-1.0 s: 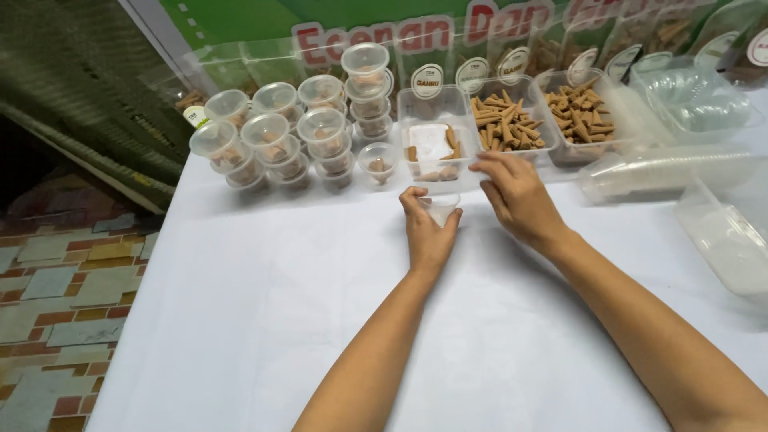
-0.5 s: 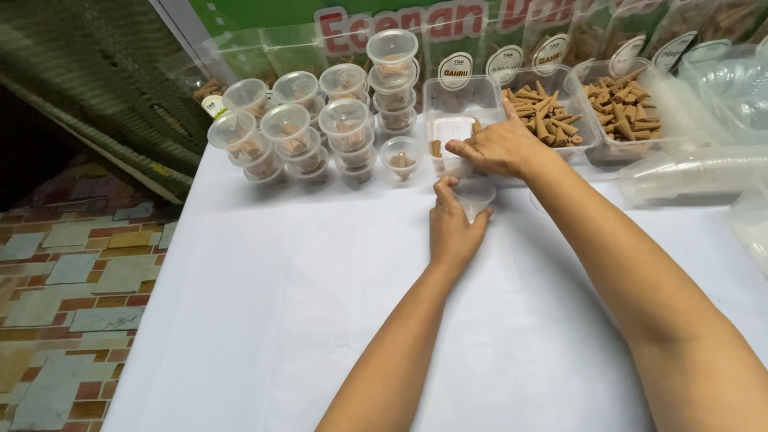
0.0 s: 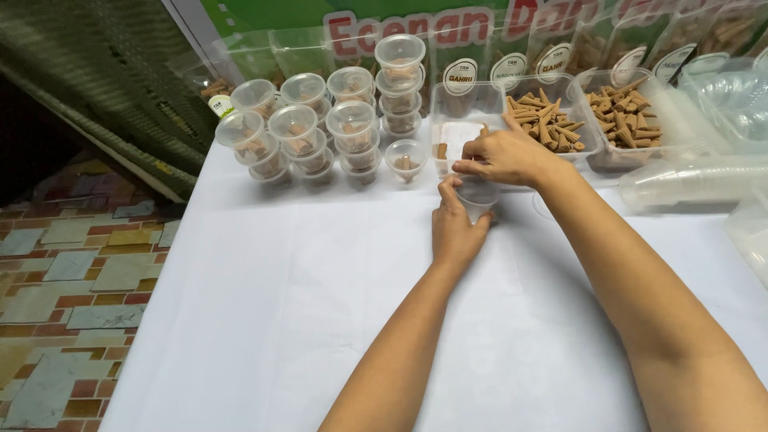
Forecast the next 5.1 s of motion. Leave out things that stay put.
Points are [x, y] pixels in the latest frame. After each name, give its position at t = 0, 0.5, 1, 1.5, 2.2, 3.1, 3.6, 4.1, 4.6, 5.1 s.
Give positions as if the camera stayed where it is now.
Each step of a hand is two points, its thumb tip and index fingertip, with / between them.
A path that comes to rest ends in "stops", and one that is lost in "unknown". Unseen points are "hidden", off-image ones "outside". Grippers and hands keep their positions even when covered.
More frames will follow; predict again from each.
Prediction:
brown incense cone: hidden hidden [476, 147] [468, 186] [477, 197] stops
brown incense cone: hidden hidden hidden hidden hidden hidden hidden hidden [470, 161] [462, 186]
left hand: [489, 215]/[462, 186] [485, 208]/[446, 177] [485, 213]/[451, 178] [490, 214]/[456, 176] stops
right hand: [451, 166]/[471, 169] [454, 172]/[458, 165] [471, 154]/[474, 153] [469, 197]/[467, 195] [452, 148]/[472, 171] [459, 202]/[456, 200] [452, 147]/[471, 167] [451, 149]/[471, 168] [472, 173]/[462, 160] [463, 195]/[466, 191]

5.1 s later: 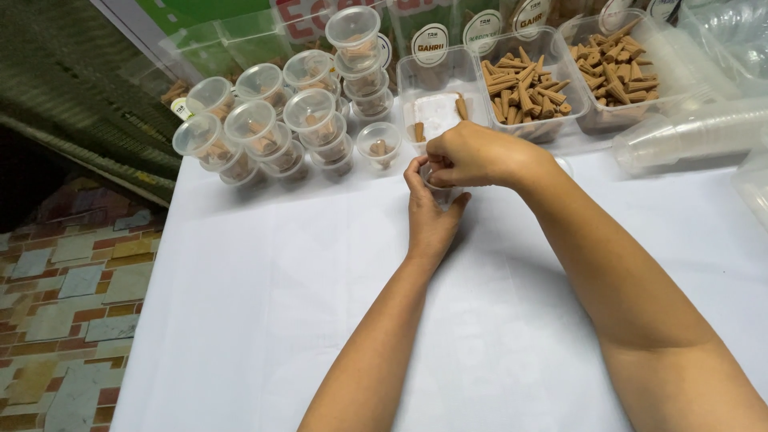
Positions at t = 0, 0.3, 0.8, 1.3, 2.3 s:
small clear plastic cup: [445, 184] [447, 184] [448, 183] [448, 184] [461, 189]
round clear plastic lid: [553, 173] [553, 173] [553, 173] [553, 173] [533, 189]
brown incense cone: [437, 172] [462, 184] stops
left hand: [468, 196]/[430, 155] [469, 199]/[433, 161] [468, 201]/[431, 159] [466, 199]/[433, 160] [478, 206]/[443, 164]
right hand: [440, 180]/[444, 175] [428, 126]/[449, 133] [423, 131]/[459, 152] [460, 121]/[455, 134] [514, 194]/[523, 158]

